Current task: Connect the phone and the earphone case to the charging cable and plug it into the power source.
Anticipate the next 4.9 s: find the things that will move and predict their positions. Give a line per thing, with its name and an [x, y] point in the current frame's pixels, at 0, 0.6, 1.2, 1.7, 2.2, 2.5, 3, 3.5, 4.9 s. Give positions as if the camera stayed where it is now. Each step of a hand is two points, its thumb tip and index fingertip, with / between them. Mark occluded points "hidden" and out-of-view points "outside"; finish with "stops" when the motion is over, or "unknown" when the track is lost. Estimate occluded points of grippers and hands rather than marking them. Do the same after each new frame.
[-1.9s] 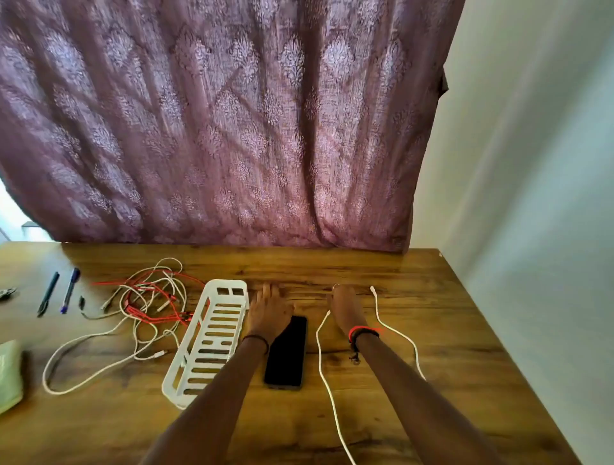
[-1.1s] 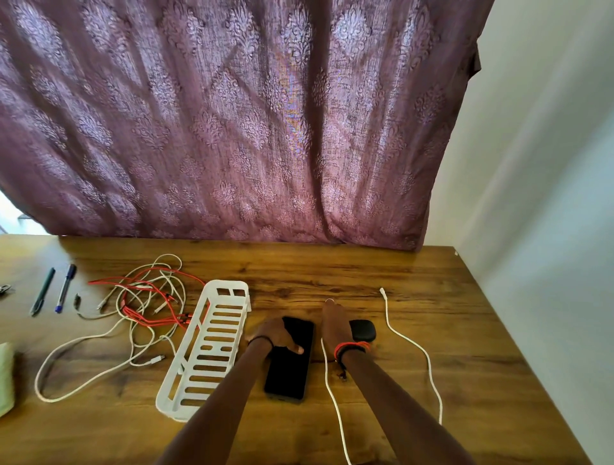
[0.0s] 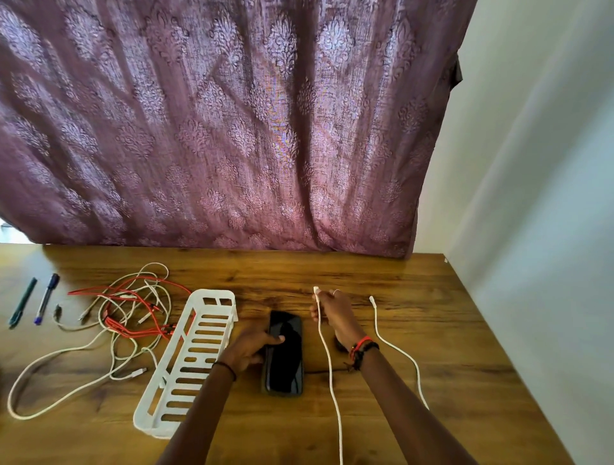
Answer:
black smartphone: [285, 353] [284, 269] [281, 245] [282, 245] [285, 240] [284, 243] [291, 275] [304, 328] [305, 341]
black earphone case: [340, 343] [340, 343] [340, 343] [340, 343] [340, 343] [340, 343] [340, 343] [340, 343] [368, 333]
white charger cable: [331, 379] [337, 355] [326, 359] [329, 364] [325, 363] [325, 366] [311, 407] stops
white charger cable: [406, 355] [406, 355] [406, 355] [406, 355] [406, 355] [406, 355] [406, 355] [406, 355] [387, 337]
left hand: [285, 341]/[280, 333] [278, 263]/[277, 260] [272, 240]/[270, 241] [274, 239]/[274, 238] [279, 233]/[276, 232] [278, 236]/[275, 233] [287, 267]/[284, 265] [303, 319]/[298, 318] [353, 339]/[350, 325]
right hand: [316, 289]/[311, 299] [310, 263]/[313, 267] [293, 269]/[297, 274] [291, 272]/[296, 278] [296, 274]/[298, 277] [296, 274]/[297, 281] [351, 308]/[345, 314] [367, 318]/[363, 325] [372, 300]/[378, 308]

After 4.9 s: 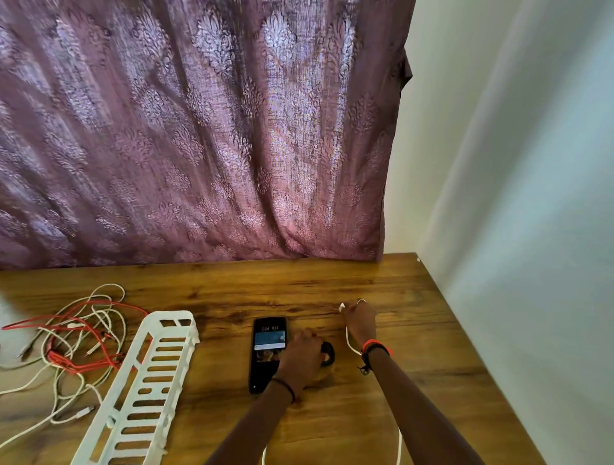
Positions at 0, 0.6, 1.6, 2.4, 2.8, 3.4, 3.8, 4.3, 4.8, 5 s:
black earphone case: [326, 353] [327, 350] [319, 258] [325, 255] [327, 259] [334, 288] [336, 317] [332, 346] stops
white charger cable: [354, 350] [357, 350] [356, 366] [354, 369] [353, 371] [371, 461] stops
left hand: [323, 352]/[320, 336] [332, 353]/[326, 336] [320, 246]/[321, 250] [329, 245]/[328, 236] [331, 248]/[329, 239] [343, 278]/[341, 270] [334, 333]/[331, 306] [330, 359]/[326, 334] [326, 365]/[324, 341] [333, 354]/[318, 327]
right hand: [342, 308]/[348, 316] [350, 312]/[350, 312] [336, 267]/[337, 275] [332, 266]/[333, 275] [334, 270]/[334, 278] [349, 279]/[347, 279] [349, 316]/[347, 316] [345, 350]/[344, 348] [351, 354]/[346, 355] [366, 360]/[359, 362]

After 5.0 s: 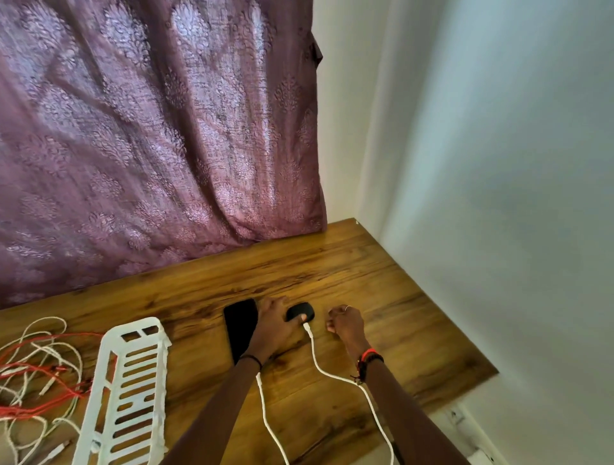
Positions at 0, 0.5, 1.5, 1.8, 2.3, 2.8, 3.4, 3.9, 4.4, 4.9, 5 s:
left hand: [304, 315]/[286, 298] [364, 326]/[359, 314] [437, 374]/[435, 361] [436, 374]/[434, 360] [437, 374]/[434, 361] [438, 371]/[436, 358] [302, 293]/[301, 284] [223, 319]/[223, 306] [221, 339]/[222, 332] [227, 336]/[223, 328] [226, 339]/[224, 328]
right hand: [333, 313]/[328, 316] [394, 340]/[389, 343] outside outside outside [500, 425]/[480, 439] [335, 301]/[327, 325] [259, 314]/[265, 319] [264, 318]/[263, 325] [269, 318]/[266, 312] [269, 318]/[266, 312]

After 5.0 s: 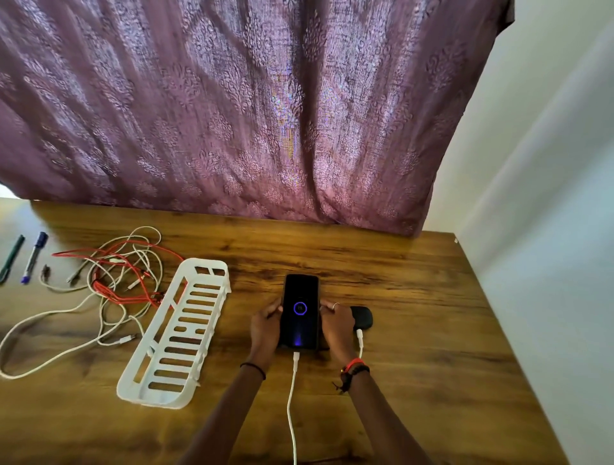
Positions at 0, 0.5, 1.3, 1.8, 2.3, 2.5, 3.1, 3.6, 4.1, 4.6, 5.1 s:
black smartphone: [300, 312] [310, 292] [323, 267] [323, 267] [319, 281] [315, 291] [307, 318] [299, 334] [298, 336] [304, 345] [304, 345]
left hand: [278, 310]/[279, 299] [287, 290]/[288, 278] [294, 263]/[296, 249] [293, 262]/[295, 246] [291, 275]/[292, 262] [289, 284]/[291, 271] [285, 315]/[286, 305] [277, 329]/[277, 322] [277, 330]/[279, 322] [272, 325]/[271, 314] [323, 314]/[330, 291]
right hand: [324, 307]/[323, 300] [335, 288]/[333, 279] [355, 264]/[354, 251] [355, 261]/[355, 249] [349, 276]/[348, 264] [343, 286]/[342, 275] [331, 314]/[330, 306] [323, 327]/[324, 319] [324, 328]/[323, 322] [330, 327]/[324, 323] [378, 313]/[373, 308]

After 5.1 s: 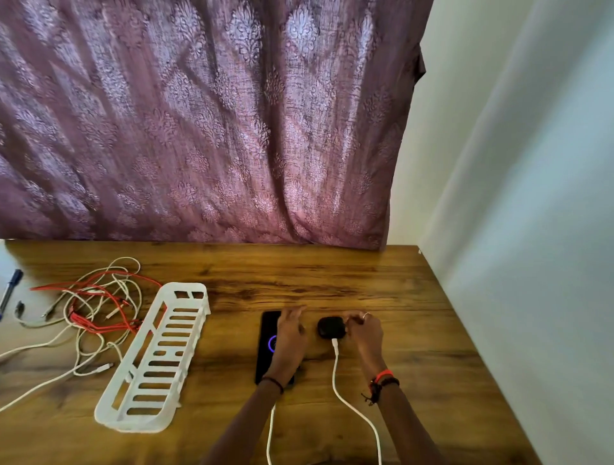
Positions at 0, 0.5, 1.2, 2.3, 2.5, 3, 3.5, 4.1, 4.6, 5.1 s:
black earphone case: [332, 328] [337, 328] [341, 317] [408, 215] [419, 201] [422, 193] [396, 222] [359, 278] [343, 317] [337, 328]
left hand: [299, 326]/[305, 303] [335, 341]/[325, 311] [334, 327]/[333, 307] [391, 237]/[392, 188] [398, 225]/[402, 172] [403, 219]/[402, 160] [383, 242]/[384, 198] [356, 294]/[348, 262] [342, 330]/[335, 304] [332, 340]/[332, 317]
right hand: [351, 320]/[345, 316] [355, 341]/[350, 328] [350, 331]/[351, 314] [410, 238]/[429, 199] [419, 224]/[445, 185] [424, 217]/[454, 177] [402, 239]/[416, 207] [366, 294]/[373, 267] [356, 330]/[360, 322] [358, 341]/[356, 338]

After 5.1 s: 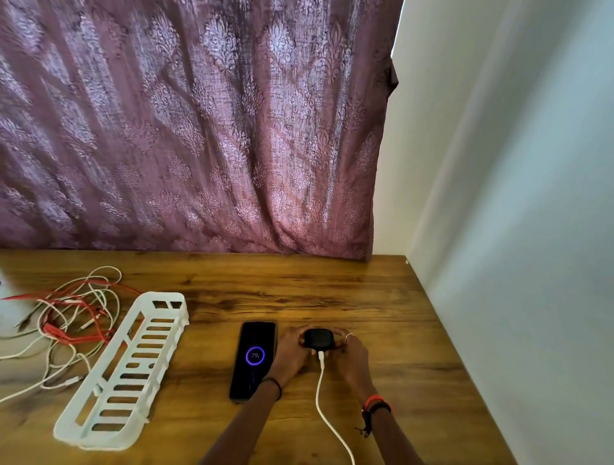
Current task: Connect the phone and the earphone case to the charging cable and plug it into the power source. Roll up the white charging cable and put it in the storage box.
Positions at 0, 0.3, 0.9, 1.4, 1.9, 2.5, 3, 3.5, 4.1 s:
white slotted plastic basket: [129, 368] [129, 368] [129, 368] [96, 367] [113, 353] [159, 311] [132, 301] stops
short white cable: [103, 289] [103, 289] [103, 289] [103, 289] [103, 289] [103, 289] [103, 289] [120, 302] [84, 272]
left hand: [312, 352]/[313, 327] [309, 351]/[313, 332] [231, 315]/[241, 301] [95, 371]/[104, 344] [111, 365]/[128, 342] [156, 320]/[171, 306] [97, 311]/[110, 308] [101, 285]/[82, 294] [71, 227]/[76, 236]
right hand: [339, 353]/[337, 350] [341, 352]/[338, 342] [287, 333]/[287, 317] [149, 371]/[165, 358] [177, 359]/[188, 346] [215, 319]/[221, 314] [169, 304]/[175, 296] [119, 290]/[119, 286] [84, 236]/[93, 234]

